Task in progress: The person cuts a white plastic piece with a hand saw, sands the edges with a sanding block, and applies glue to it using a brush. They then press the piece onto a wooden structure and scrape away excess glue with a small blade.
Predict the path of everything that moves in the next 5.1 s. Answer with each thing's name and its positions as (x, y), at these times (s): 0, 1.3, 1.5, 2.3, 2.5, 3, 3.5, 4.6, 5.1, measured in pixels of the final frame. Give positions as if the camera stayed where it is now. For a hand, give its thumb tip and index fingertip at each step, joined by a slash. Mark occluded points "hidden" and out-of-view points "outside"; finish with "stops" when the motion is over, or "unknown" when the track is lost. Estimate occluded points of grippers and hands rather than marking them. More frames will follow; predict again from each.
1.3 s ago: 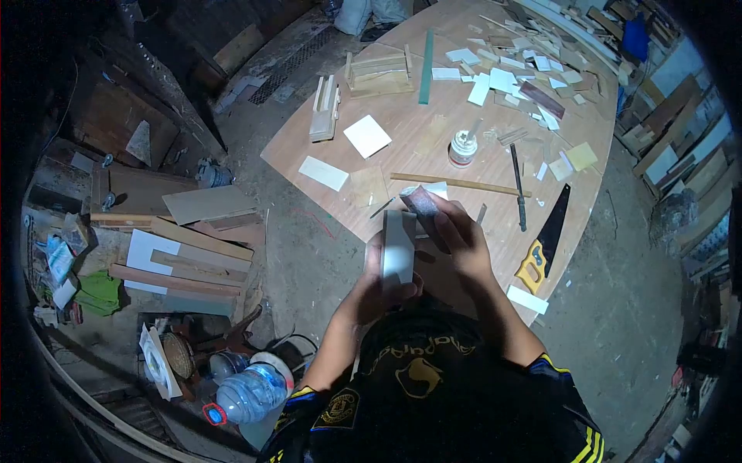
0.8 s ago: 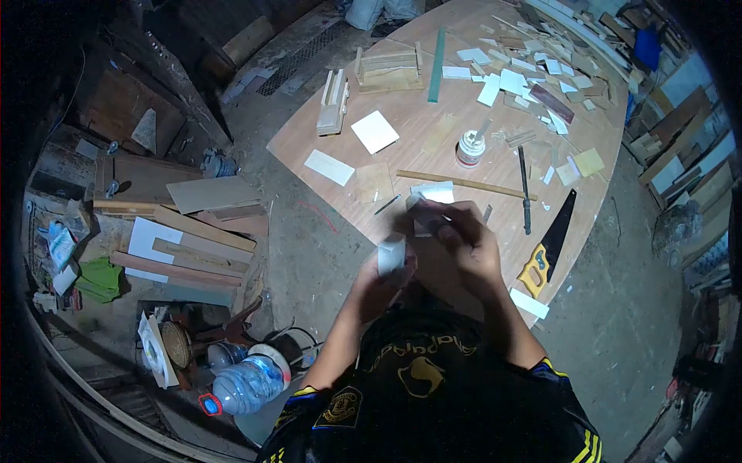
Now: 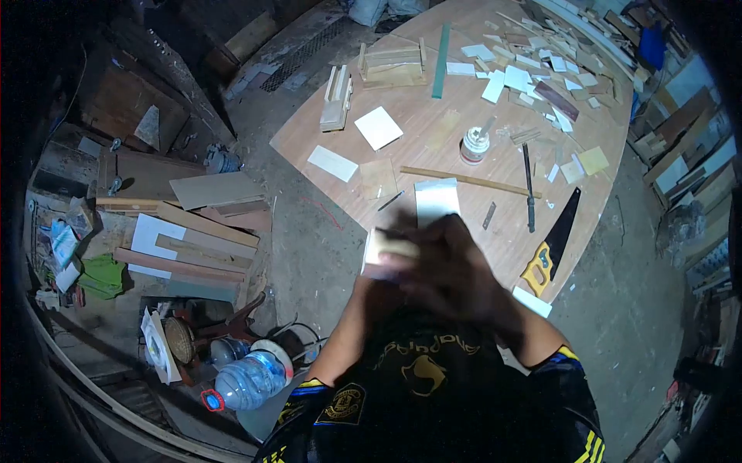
white plastic piece: (390, 273) (384, 265) (389, 249) (386, 255) (384, 257) (389, 259) (371, 239) (408, 256) (405, 254)
wooden sanding block: (395, 250) (394, 240) (399, 218) (397, 229) (397, 231) (400, 230) (409, 258) (439, 223) (447, 232)
left hand: (418, 263)/(418, 239) (418, 234)/(412, 210) (426, 242)/(423, 208) (425, 265)/(428, 220) (414, 221)/(421, 212) (404, 230)/(401, 220) (387, 242)/(382, 231) (421, 257)/(409, 236) (423, 255)/(412, 262)
right hand: (413, 275)/(397, 255) (408, 256)/(392, 230) (410, 250)/(394, 224) (410, 263)/(391, 234) (411, 258)/(385, 238) (415, 262)/(395, 238) (433, 272)/(429, 217) (458, 253)/(465, 199) (450, 265)/(450, 208)

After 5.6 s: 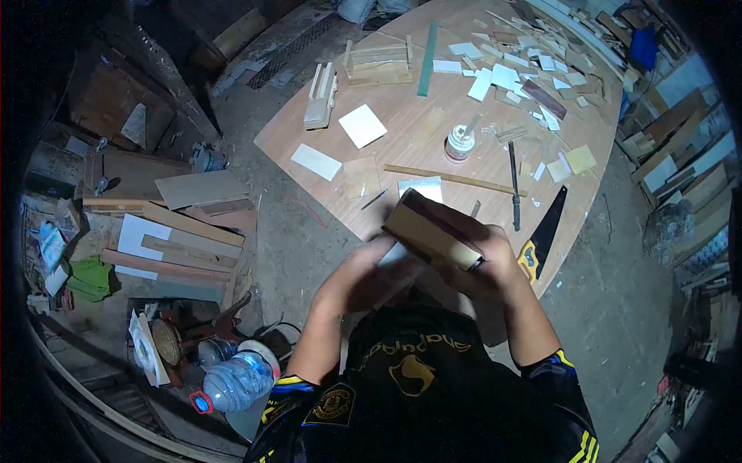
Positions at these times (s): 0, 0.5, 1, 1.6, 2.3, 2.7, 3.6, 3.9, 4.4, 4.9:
white plastic piece: (395, 255) (399, 251) (404, 247) (383, 246) (396, 251) (385, 243) (375, 241) (376, 248) (366, 245) (383, 266)
wooden sanding block: (434, 230) (433, 235) (476, 204) (429, 231) (417, 218) (422, 223) (420, 222) (418, 230) (435, 214) (401, 218)
left hand: (410, 261)/(410, 258) (422, 283)/(427, 273) (419, 264)/(416, 240) (403, 252)/(399, 234) (413, 255)/(409, 235) (407, 256)/(406, 233) (405, 249)/(394, 234) (401, 251)/(392, 240) (395, 249)/(379, 246) (409, 266)/(400, 249)
right hand: (444, 261)/(443, 246) (448, 264)/(446, 241) (467, 241)/(488, 167) (432, 267)/(433, 239) (426, 260)/(426, 199) (423, 266)/(424, 197) (422, 259)/(417, 193) (424, 267)/(418, 201) (441, 257)/(441, 194) (420, 255)/(417, 195)

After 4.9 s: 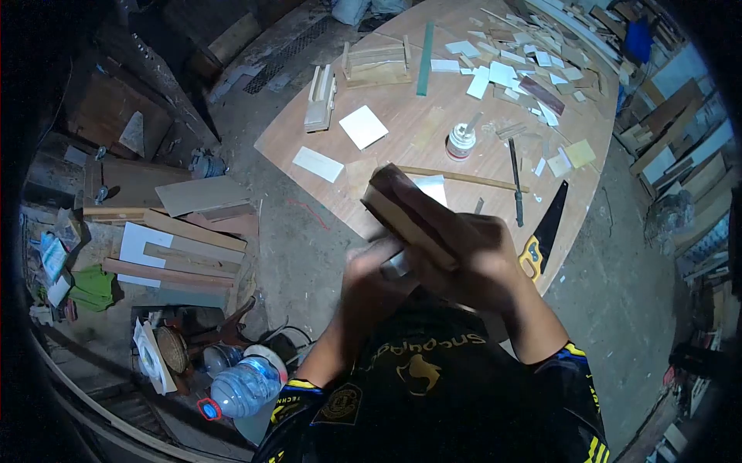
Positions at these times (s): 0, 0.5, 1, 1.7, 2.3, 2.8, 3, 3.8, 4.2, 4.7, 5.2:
white plastic piece: (395, 265) (343, 229) (382, 212) (400, 203) (405, 207) (407, 208) (408, 208) (407, 212) stops
wooden sanding block: (412, 216) (517, 171) (469, 250) (463, 246) (463, 245) (463, 246) (462, 244) (454, 232) stops
dark pencil: (379, 200) (379, 200) (382, 190) (384, 183) (391, 189) (396, 190) (398, 191) (396, 197) stops
left hand: (421, 264)/(412, 247) (365, 232)/(360, 237) (374, 200)/(383, 201) (401, 196)/(404, 199) (407, 198)/(406, 201) (410, 201)/(404, 199) (412, 202)/(405, 196) (409, 205)/(402, 204) stops
right hand: (431, 253)/(428, 194) (517, 185)/(526, 147) (463, 256)/(482, 240) (457, 254)/(478, 242) (457, 253)/(479, 243) (457, 253)/(479, 244) (455, 253)/(478, 243) (415, 211)/(424, 210) (414, 217)/(424, 218) (408, 212)/(417, 207) (409, 212)/(416, 205)

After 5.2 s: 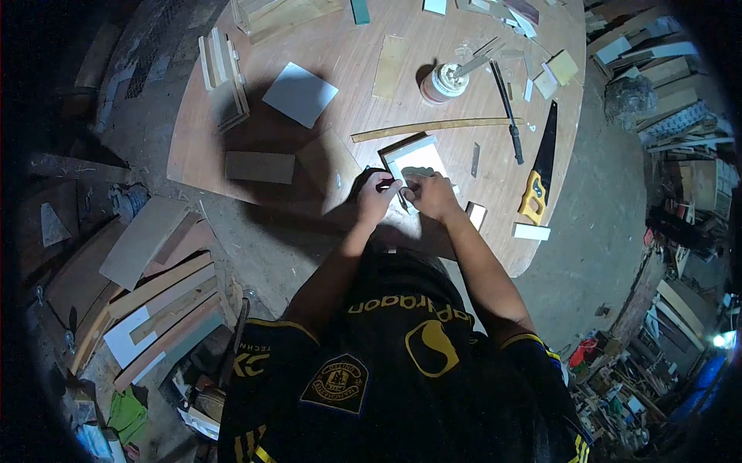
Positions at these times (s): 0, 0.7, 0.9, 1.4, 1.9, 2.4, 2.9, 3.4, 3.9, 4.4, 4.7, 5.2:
white plastic piece: (400, 194) (401, 194) (401, 194) (401, 194) (400, 193) (391, 179) (413, 199) (402, 173) (354, 133) (399, 154) (418, 169) (415, 182)
wooden sanding block: (475, 215) (475, 215) (475, 215) (475, 215) (475, 215) (475, 215) (475, 215) (475, 215) (482, 190) (502, 196) (464, 227) (463, 237)
dark pencil: (385, 185) (386, 186) (386, 186) (385, 186) (385, 186) (380, 196) (372, 193) (356, 188) stops
left hand: (399, 182)/(391, 179) (398, 184)/(391, 181) (399, 182)/(393, 182) (399, 184)/(393, 181) (398, 185)/(392, 182) (391, 190)/(390, 187) (394, 195)/(398, 175) (349, 112)/(358, 107) (348, 121)/(363, 128) (382, 134)/(399, 148) (412, 174)/(425, 175) (418, 187)/(430, 207)
right hand: (406, 193)/(407, 178) (404, 188)/(408, 174) (403, 190)/(408, 184) (405, 190)/(409, 180) (404, 193)/(406, 179) (401, 198)/(407, 181) (430, 201)/(414, 197) (424, 178)/(405, 173) (469, 181)/(482, 169) (489, 202)/(510, 187) (458, 252)/(469, 217) (440, 285)/(437, 265)

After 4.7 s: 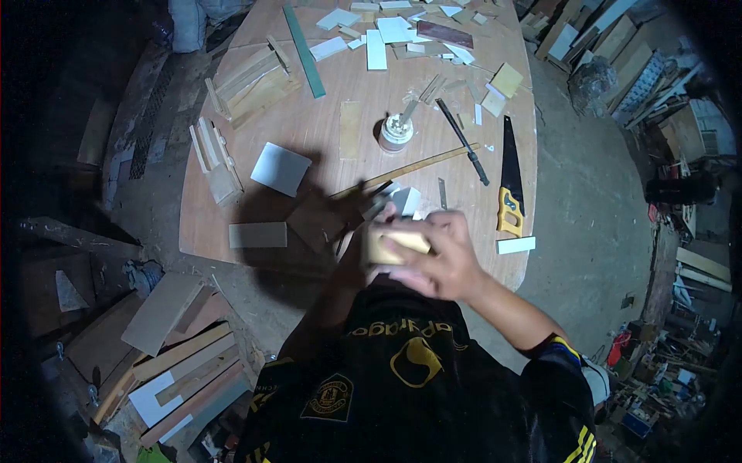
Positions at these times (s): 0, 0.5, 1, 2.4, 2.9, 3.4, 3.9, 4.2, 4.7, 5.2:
white plastic piece: (384, 213) (377, 223) (368, 238) (336, 199) (325, 206) (335, 213) (332, 210) (332, 211) (330, 213) (344, 184)
wooden sanding block: (398, 244) (395, 247) (467, 189) (457, 225) stops
glue applicator stick: (408, 112) (408, 112) (408, 112) (408, 104) (429, 108) (430, 112) (422, 109) (412, 114) (422, 101) (443, 161)
left hand: (378, 218)/(393, 217) (380, 227)/(394, 242) (350, 212)/(365, 236) (339, 184)/(346, 192) (311, 190)/(334, 196) (321, 199)/(335, 198) (320, 196)/(332, 196) (320, 196)/(330, 197) (318, 202)/(333, 204) (328, 171)/(348, 174)
right hand: (402, 267)/(399, 235) (390, 295)/(376, 276) (461, 194)/(463, 176) (416, 86)/(423, 89) (466, 87)/(463, 89) (455, 98)/(453, 98) (441, 96)/(441, 94) (424, 107)/(426, 104) (438, 98)/(438, 93) (518, 172)/(499, 168)

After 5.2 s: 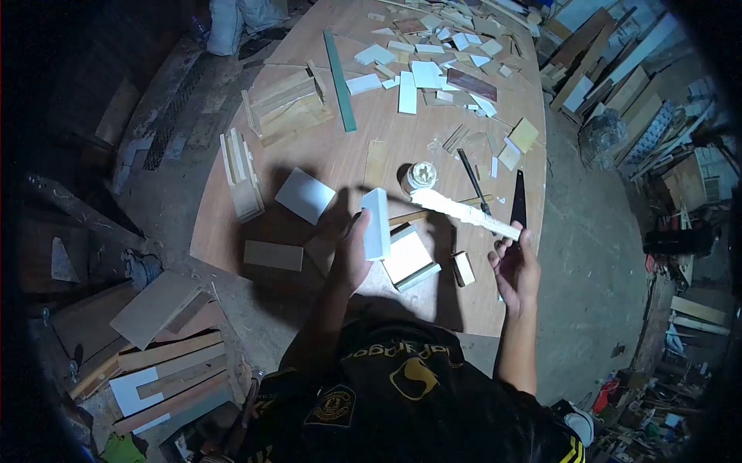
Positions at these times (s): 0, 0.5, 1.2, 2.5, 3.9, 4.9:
white plastic piece: (376, 225) (408, 248) (447, 281) (454, 326) (439, 328) (446, 340)
glue applicator stick: (465, 214) (465, 265) (488, 301) (504, 332) (486, 336) (494, 306)
left hand: (363, 211)/(379, 216) (395, 229)/(409, 255) (423, 261)/(453, 275) (428, 340)/(446, 316) (441, 348)/(434, 323) (425, 340)/(442, 334)
right hand: (530, 231)/(513, 226) (532, 309)/(520, 300) (522, 328)/(525, 308) (548, 327)/(549, 311) (528, 331)/(528, 318) (532, 314)/(534, 296)

